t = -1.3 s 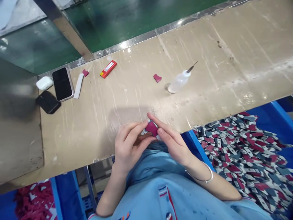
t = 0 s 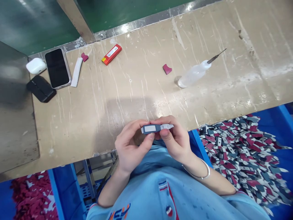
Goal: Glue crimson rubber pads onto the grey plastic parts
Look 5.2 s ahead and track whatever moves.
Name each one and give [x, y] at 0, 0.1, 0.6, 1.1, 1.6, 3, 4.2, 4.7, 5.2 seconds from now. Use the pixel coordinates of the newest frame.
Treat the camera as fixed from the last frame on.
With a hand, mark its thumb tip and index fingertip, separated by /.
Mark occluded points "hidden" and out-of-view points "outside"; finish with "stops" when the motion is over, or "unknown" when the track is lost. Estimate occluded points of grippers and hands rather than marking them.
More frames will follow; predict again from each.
grey plastic part with crimson pad: [156, 128] [156, 128] [157, 128] [161, 131] [155, 126] [146, 130] hidden hidden hidden
left hand: [153, 132]/[151, 124] [153, 131]/[151, 124] [153, 132]/[148, 118] [155, 134]/[154, 124] [151, 132]/[144, 121] [141, 131]/[140, 132] unknown
right hand: [159, 131]/[149, 125] [159, 131]/[149, 125] [150, 134]/[146, 124] [157, 136]/[151, 128] [152, 135]/[148, 122] [145, 134]/[142, 132] [184, 115]/[164, 111] [215, 123]/[199, 119] [190, 133]/[192, 132]

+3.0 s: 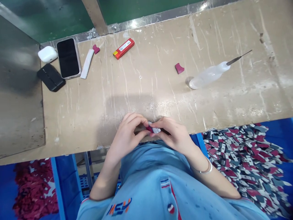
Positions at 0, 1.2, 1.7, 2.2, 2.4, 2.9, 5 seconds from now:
blue tray full of grey and crimson parts: [250, 168] [250, 168] [250, 168] [250, 168] [250, 168] [250, 168] outside
blue plastic stool: hidden hidden hidden hidden [166, 156] [161, 187] hidden
right hand: [152, 131]/[149, 130] [197, 115]/[174, 110] [225, 128]/[207, 123] [194, 136]/[196, 135] [176, 147]/[183, 145] [147, 204]/[150, 204] [227, 182]/[221, 184]

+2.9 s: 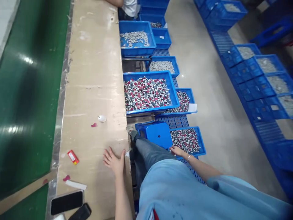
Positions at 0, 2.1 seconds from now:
left hand: [122, 150]/[107, 149] [137, 100]/[136, 104]
right hand: [164, 145]/[166, 142] [155, 104]/[157, 105]

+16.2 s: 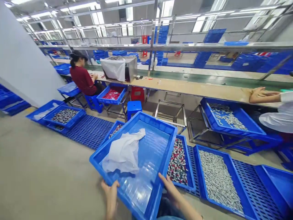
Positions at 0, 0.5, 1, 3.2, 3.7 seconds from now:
empty blue plastic tray: [136, 160] [157, 113] [159, 110] [175, 102] [175, 102]
white liner cloth: [124, 153] [149, 108] [159, 100] [168, 104] [166, 103]
left hand: [116, 180]/[108, 175] [141, 115]/[139, 115] [138, 104]/[137, 105] [163, 96]/[161, 97] [167, 103]/[168, 105]
right hand: [160, 170]/[161, 168] [168, 123]/[168, 125] [168, 114]/[168, 115] unknown

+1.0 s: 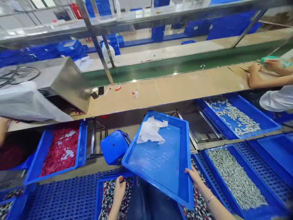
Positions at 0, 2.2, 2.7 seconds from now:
empty blue plastic tray: [160, 154] [173, 124] [173, 124]
white liner cloth: [151, 131] [166, 132] [165, 134]
left hand: [126, 175]/[125, 175] [152, 120]/[150, 120] [169, 138]/[169, 137]

